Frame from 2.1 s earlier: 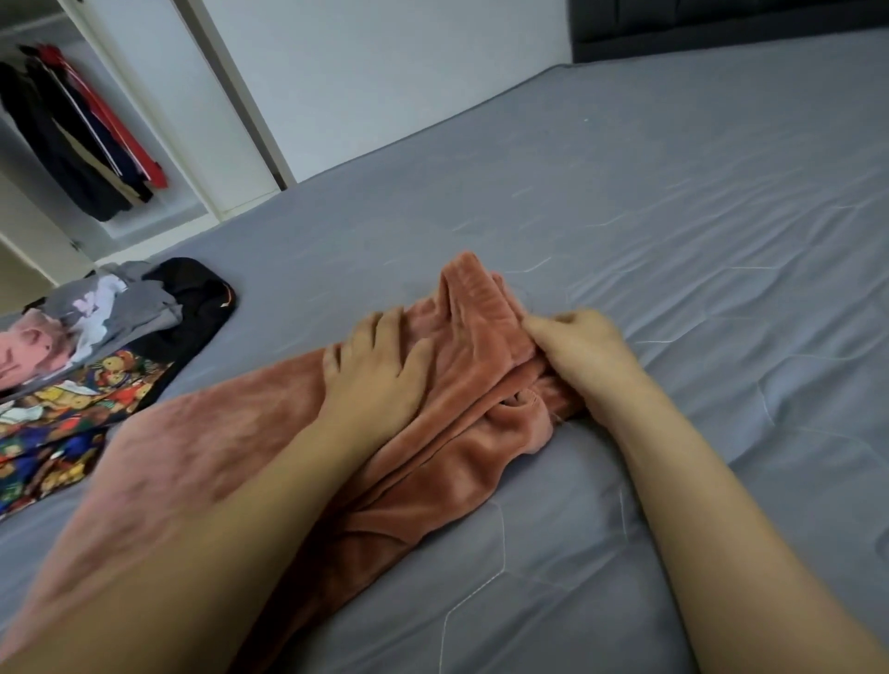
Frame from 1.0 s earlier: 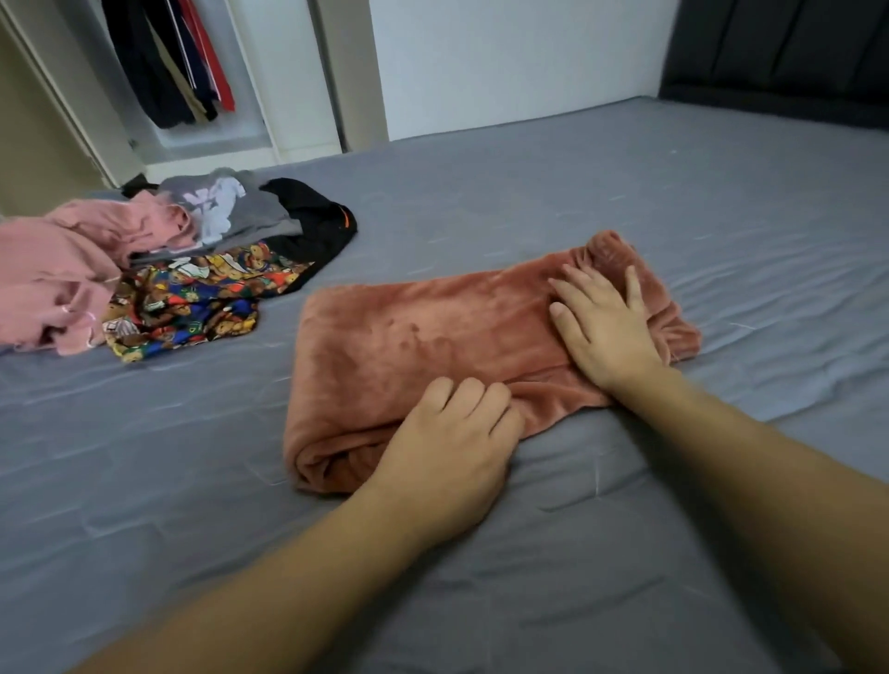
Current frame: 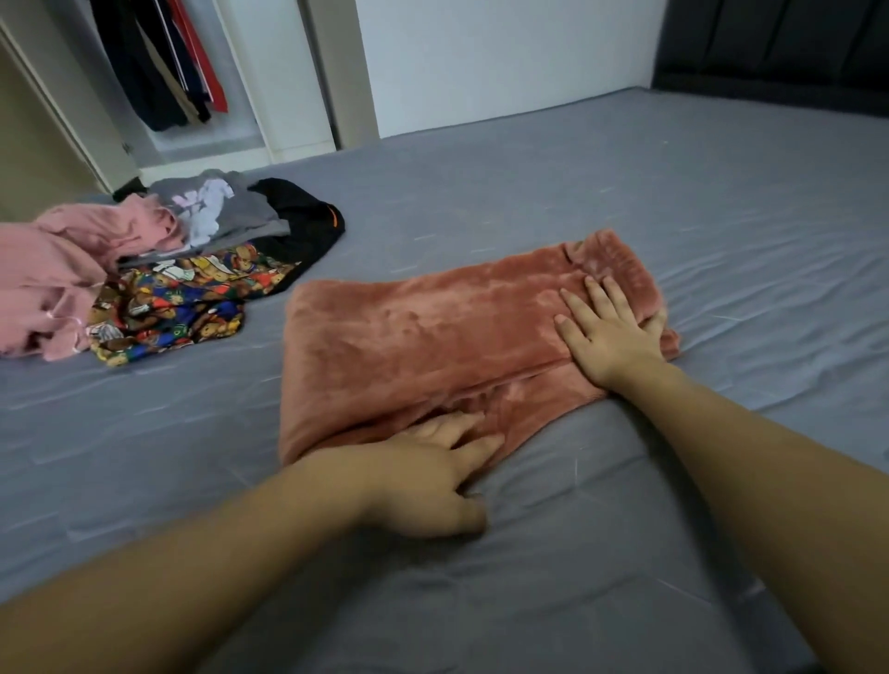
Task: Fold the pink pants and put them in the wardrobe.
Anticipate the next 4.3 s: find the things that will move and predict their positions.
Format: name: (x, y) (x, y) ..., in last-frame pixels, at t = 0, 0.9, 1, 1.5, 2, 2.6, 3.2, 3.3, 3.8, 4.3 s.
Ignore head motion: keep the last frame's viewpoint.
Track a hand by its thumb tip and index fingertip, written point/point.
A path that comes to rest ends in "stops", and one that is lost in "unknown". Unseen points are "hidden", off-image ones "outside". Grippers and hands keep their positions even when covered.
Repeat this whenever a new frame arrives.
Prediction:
pink fleece pants: (465, 347) (375, 393) (381, 398) (488, 297) (510, 343) (389, 342) hidden hidden hidden hidden
left hand: (486, 497)/(510, 431) (183, 435)/(206, 371) (187, 445)/(213, 368) (430, 195)/(424, 214) (482, 260)/(462, 269) (291, 252)/(332, 295) unknown
right hand: (558, 316)/(562, 290) (248, 513)/(263, 429) (249, 523)/(233, 423) (563, 251)/(571, 236) (575, 309)/(603, 326) (456, 241)/(441, 242) unknown

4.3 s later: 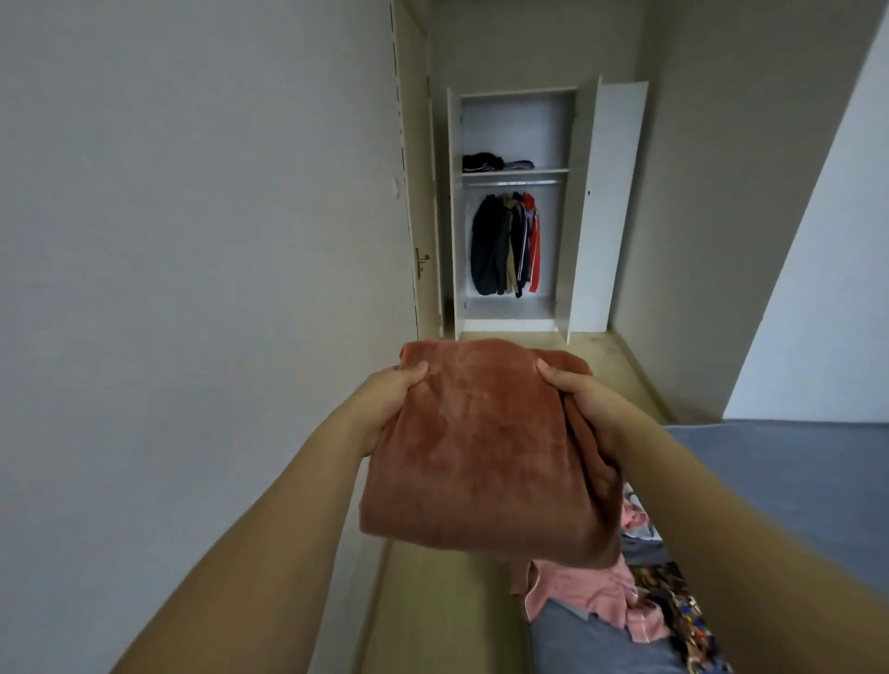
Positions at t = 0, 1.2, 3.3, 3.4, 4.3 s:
pink fleece pants: (489, 447) (483, 198) (519, 165) (519, 166) (514, 157)
left hand: (426, 365)/(438, 380) (472, 185)/(467, 196) unknown
right hand: (530, 365)/(519, 384) (503, 181)/(505, 186) (526, 160)/(528, 165) (527, 159)/(528, 165) (551, 150)/(559, 145)

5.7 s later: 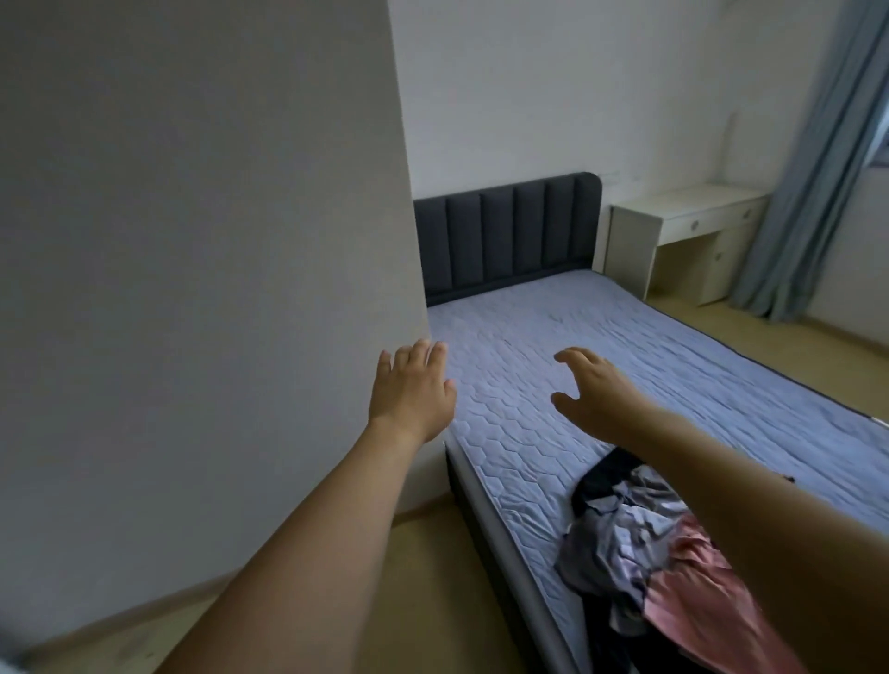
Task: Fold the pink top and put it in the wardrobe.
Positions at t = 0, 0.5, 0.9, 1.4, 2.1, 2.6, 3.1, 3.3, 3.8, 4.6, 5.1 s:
pink button-up pajama top: (715, 605) (715, 605) (715, 605) (715, 605) (715, 605) (784, 611) (812, 586) (839, 554) (862, 507) (787, 587) (829, 524)
left hand: (449, 376)/(439, 341) (614, 371)/(593, 355) (721, 360)/(693, 345) (770, 398)/(744, 392) (840, 571)/(809, 563) (880, 562)/outside (883, 516)/(880, 520) (874, 488)/(836, 492) outside/(875, 448) (829, 514)/(823, 519) (858, 452)/(856, 460)
right hand: (549, 394)/(554, 352) (738, 359)/(728, 334) (822, 355)/(801, 341) (819, 377)/(794, 369) (809, 534)/(773, 520) (828, 491)/(826, 496) (835, 445)/(842, 450) (850, 422)/(855, 419) (839, 344)/(830, 348) (807, 477)/(784, 473) (821, 426)/(809, 429)

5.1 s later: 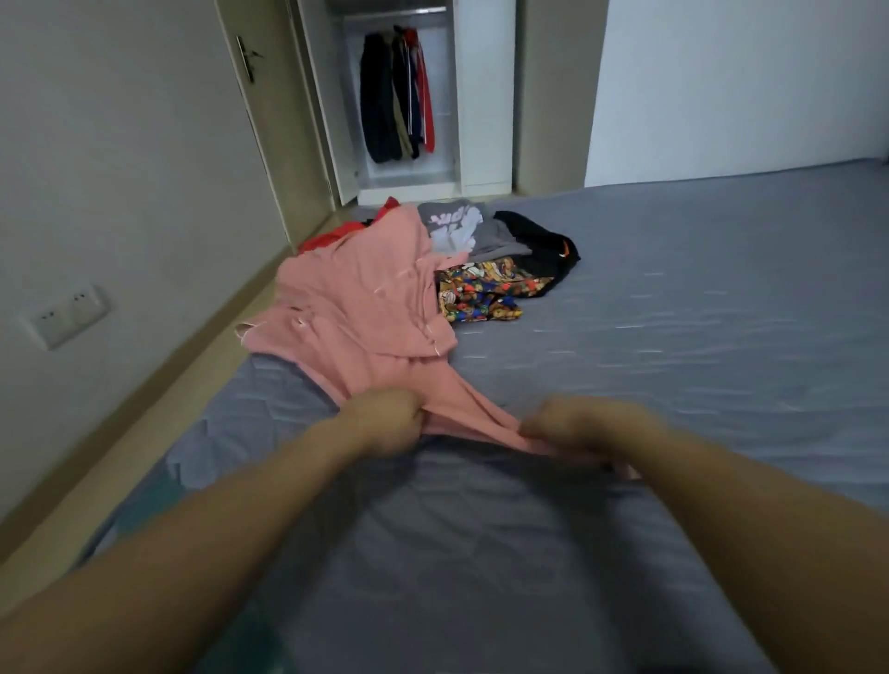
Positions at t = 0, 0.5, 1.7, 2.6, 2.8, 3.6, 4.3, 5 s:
pink button-up pajama top: (375, 313) (447, 393) (365, 413) hidden hidden (821, 15) (648, 367) (663, 407)
left hand: (422, 410)/(417, 416) (400, 468)/(412, 445) (245, 493)/(218, 494) unknown
right hand: (521, 426)/(536, 438) (651, 436)/(650, 412) (297, 398)/(314, 389) unknown

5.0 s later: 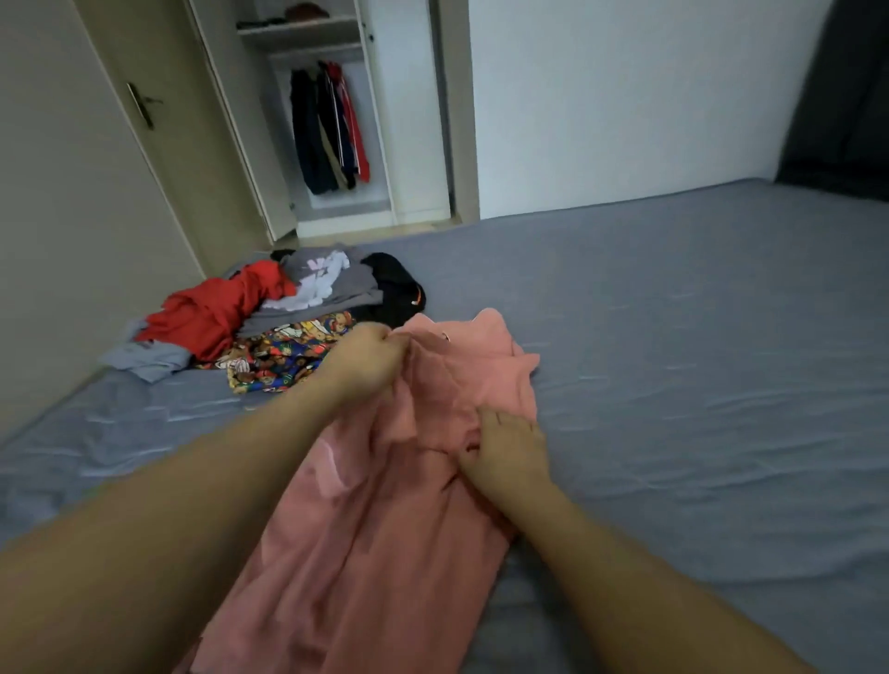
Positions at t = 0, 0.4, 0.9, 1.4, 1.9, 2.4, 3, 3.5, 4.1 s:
pink button-up pajama top: (403, 500) (650, 328) (400, 504) (408, 551) (397, 555) (368, 494) (372, 462) (410, 551) (418, 550)
left hand: (402, 337)/(398, 363) (757, 162)/(761, 176) (293, 598)/(258, 561) (234, 659)/outside (146, 610)/(93, 607) (142, 505)/(154, 528) (11, 571)/(24, 541) (271, 575)/(289, 583) outside/(489, 605)
right hand: (459, 440)/(481, 410) (682, 423)/(674, 432) (459, 584)/(453, 603) outside/(675, 628) (248, 570)/(274, 534) (268, 451)/(270, 422) (241, 469)/(256, 456) (540, 533)/(614, 533) (593, 536)/(625, 580)

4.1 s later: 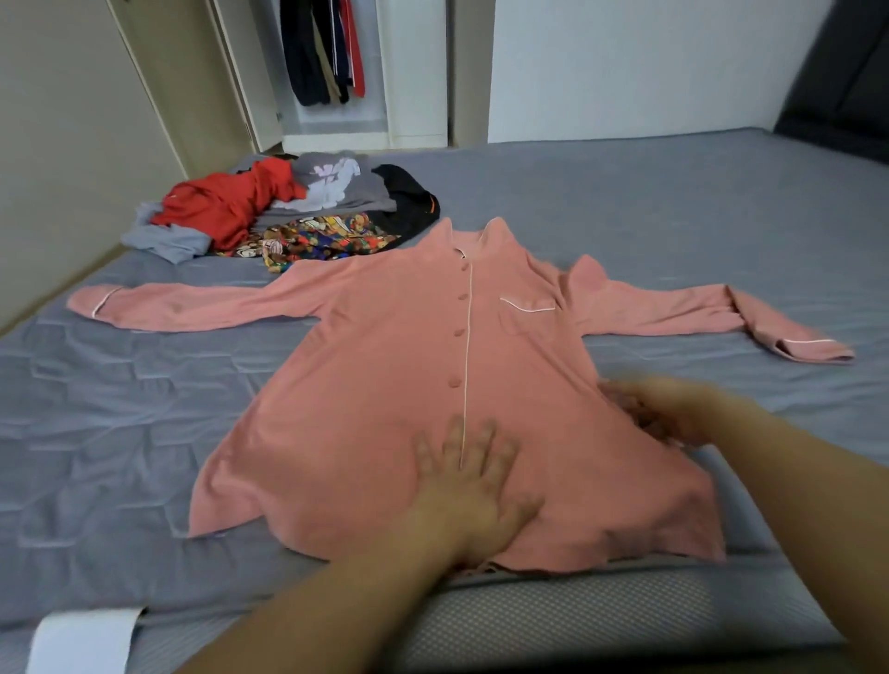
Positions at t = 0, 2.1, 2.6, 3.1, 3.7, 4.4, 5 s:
pink button-up pajama top: (458, 389) (522, 387) (492, 374) (460, 361) (465, 370) (408, 356) (232, 312)
left hand: (537, 484)/(516, 426) (672, 459)/(650, 461) (642, 355)/(629, 349) (372, 264)/(380, 293) (361, 287)/(347, 276) (214, 323)/(212, 314) (142, 337)/(151, 325)
right hand: (598, 385)/(621, 413) outside (830, 262)/(840, 253) (470, 273)/(472, 255) (618, 322)/(621, 321) (340, 306)/(358, 293) (136, 300)/(142, 297)

